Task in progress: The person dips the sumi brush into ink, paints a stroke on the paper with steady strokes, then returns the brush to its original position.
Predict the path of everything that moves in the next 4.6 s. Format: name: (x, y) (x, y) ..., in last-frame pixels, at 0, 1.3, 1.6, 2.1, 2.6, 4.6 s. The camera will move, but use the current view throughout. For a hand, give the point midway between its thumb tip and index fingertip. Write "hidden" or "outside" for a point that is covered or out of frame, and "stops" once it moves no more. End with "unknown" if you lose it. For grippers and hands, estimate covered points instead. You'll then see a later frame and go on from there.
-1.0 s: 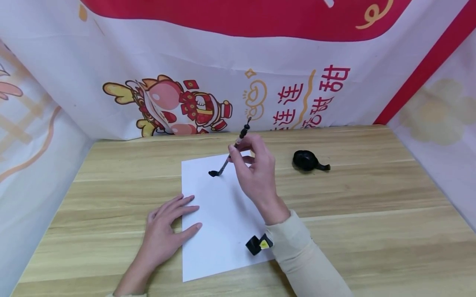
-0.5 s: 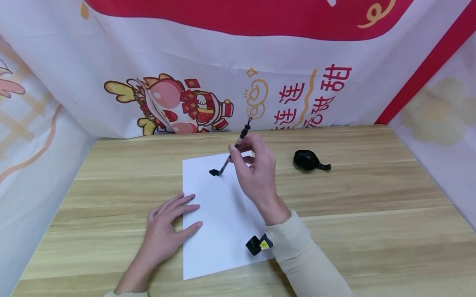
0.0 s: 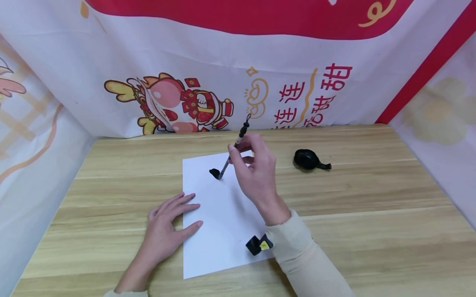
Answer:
brown sumi brush with black ends: (234, 151) (231, 154) (231, 156) (230, 158) (229, 160) (223, 169)
right hand: (229, 144) (227, 147) (225, 148) (224, 149) (223, 150) (216, 159)

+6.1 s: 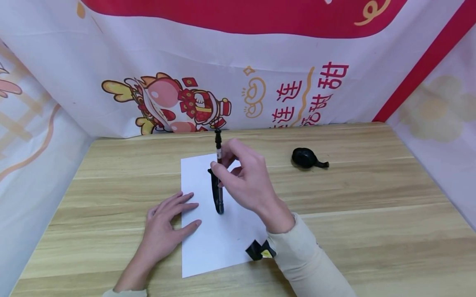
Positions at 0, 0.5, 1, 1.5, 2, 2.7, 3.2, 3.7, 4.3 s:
brown sumi brush with black ends: (219, 171) (220, 172) (220, 172) (219, 172) (227, 170) (225, 169) (256, 156) (314, 141) (390, 137)
right hand: (211, 160) (211, 161) (211, 162) (211, 162) (219, 158) (219, 156) (254, 143) (316, 133) (392, 132)

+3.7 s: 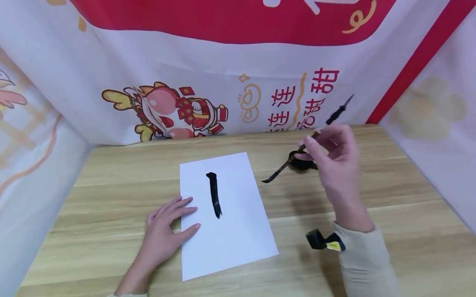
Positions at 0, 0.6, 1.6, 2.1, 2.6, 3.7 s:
brown sumi brush with black ends: (306, 144) (378, 139) (338, 169) (319, 185) (320, 202) (317, 207)
right hand: (308, 136) (380, 133) (340, 163) (315, 184) (312, 205) (312, 205)

